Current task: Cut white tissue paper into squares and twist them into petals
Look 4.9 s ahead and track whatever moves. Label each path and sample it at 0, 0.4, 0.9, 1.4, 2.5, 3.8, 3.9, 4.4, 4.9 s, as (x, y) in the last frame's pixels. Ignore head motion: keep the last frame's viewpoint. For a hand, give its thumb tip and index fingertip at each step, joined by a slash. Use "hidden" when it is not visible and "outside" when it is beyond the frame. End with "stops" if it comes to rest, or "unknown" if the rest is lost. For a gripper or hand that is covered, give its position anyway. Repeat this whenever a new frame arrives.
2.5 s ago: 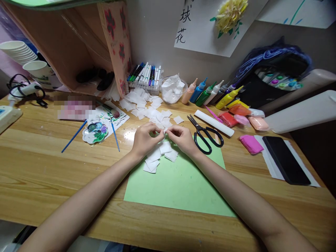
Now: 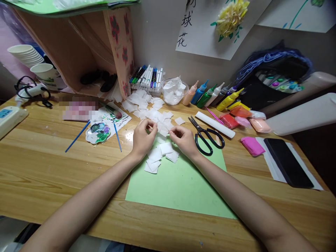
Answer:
white tissue paper square: (163, 129) (171, 124) hidden hidden hidden hidden hidden hidden hidden
white tissue paper square: hidden (162, 139) (161, 140) (162, 138) (168, 133) (167, 132) stops
left hand: (156, 125)/(156, 128) (148, 121)/(150, 121) (142, 125)/(147, 121) (150, 126)/(153, 125) (166, 133)/(163, 135) (165, 131)/(162, 135) (165, 131)/(162, 135) (164, 131)/(162, 133) (163, 132)/(161, 131)
right hand: (170, 133)/(170, 136) (177, 126)/(174, 124) (166, 139)/(164, 139) (166, 137)/(166, 136) (169, 130)/(170, 131) (169, 131)/(170, 131) (169, 132)/(169, 130) (168, 132)/(164, 130) (165, 134)/(163, 133)

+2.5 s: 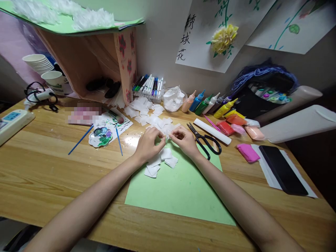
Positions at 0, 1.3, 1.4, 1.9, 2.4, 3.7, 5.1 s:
right hand: (169, 135)/(170, 136) (169, 136)/(170, 137) (168, 137)/(168, 135) (167, 137)/(164, 136) (165, 139)/(163, 138) stops

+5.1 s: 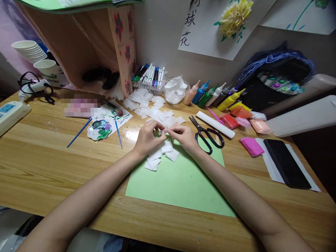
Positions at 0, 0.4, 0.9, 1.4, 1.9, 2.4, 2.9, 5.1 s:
right hand: (166, 131)/(164, 133) (166, 132)/(165, 134) (166, 132)/(165, 133) (168, 129)/(167, 131) (168, 129)/(168, 131) (168, 130)/(168, 131) (168, 129)/(169, 131) (175, 124)/(179, 120)

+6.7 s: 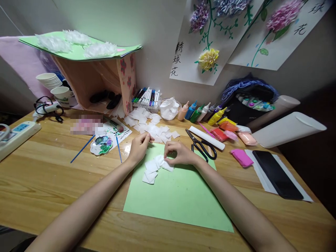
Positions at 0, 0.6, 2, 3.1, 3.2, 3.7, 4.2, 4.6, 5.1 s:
white tissue paper square: (167, 162) (163, 148) (162, 144) (163, 145) (164, 144) (164, 144) (163, 146) stops
left hand: (151, 134)/(153, 141) (163, 151)/(159, 156) (153, 149)/(152, 156) (162, 147)/(162, 145) (162, 147)/(162, 146) (162, 147)/(161, 146) (162, 147)/(162, 147) stops
right hand: (167, 160)/(165, 160) (164, 147)/(168, 149) (170, 140)/(171, 146) (163, 143)/(164, 153) (164, 143)/(163, 153) (165, 142)/(164, 152) (164, 144)/(164, 153) (161, 148)/(159, 150) (161, 149)/(160, 150)

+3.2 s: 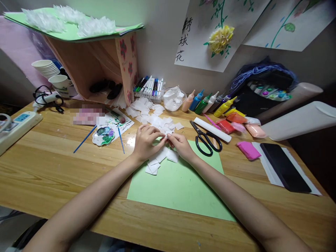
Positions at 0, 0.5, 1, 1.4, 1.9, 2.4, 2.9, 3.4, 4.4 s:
left hand: (165, 138)/(165, 137) (165, 138)/(165, 137) (165, 138)/(165, 138) (164, 139)/(165, 139) (164, 138)/(164, 140) (159, 130)/(158, 135) (163, 136)/(163, 135) (164, 139)/(165, 139) (163, 139)/(161, 142)
right hand: (167, 134)/(166, 144) (169, 133)/(167, 143) (168, 134)/(168, 144) (165, 139)/(162, 141) (164, 140)/(163, 141) (165, 137)/(167, 131) (166, 136)/(167, 140) (165, 139)/(164, 140) (165, 141)/(163, 142)

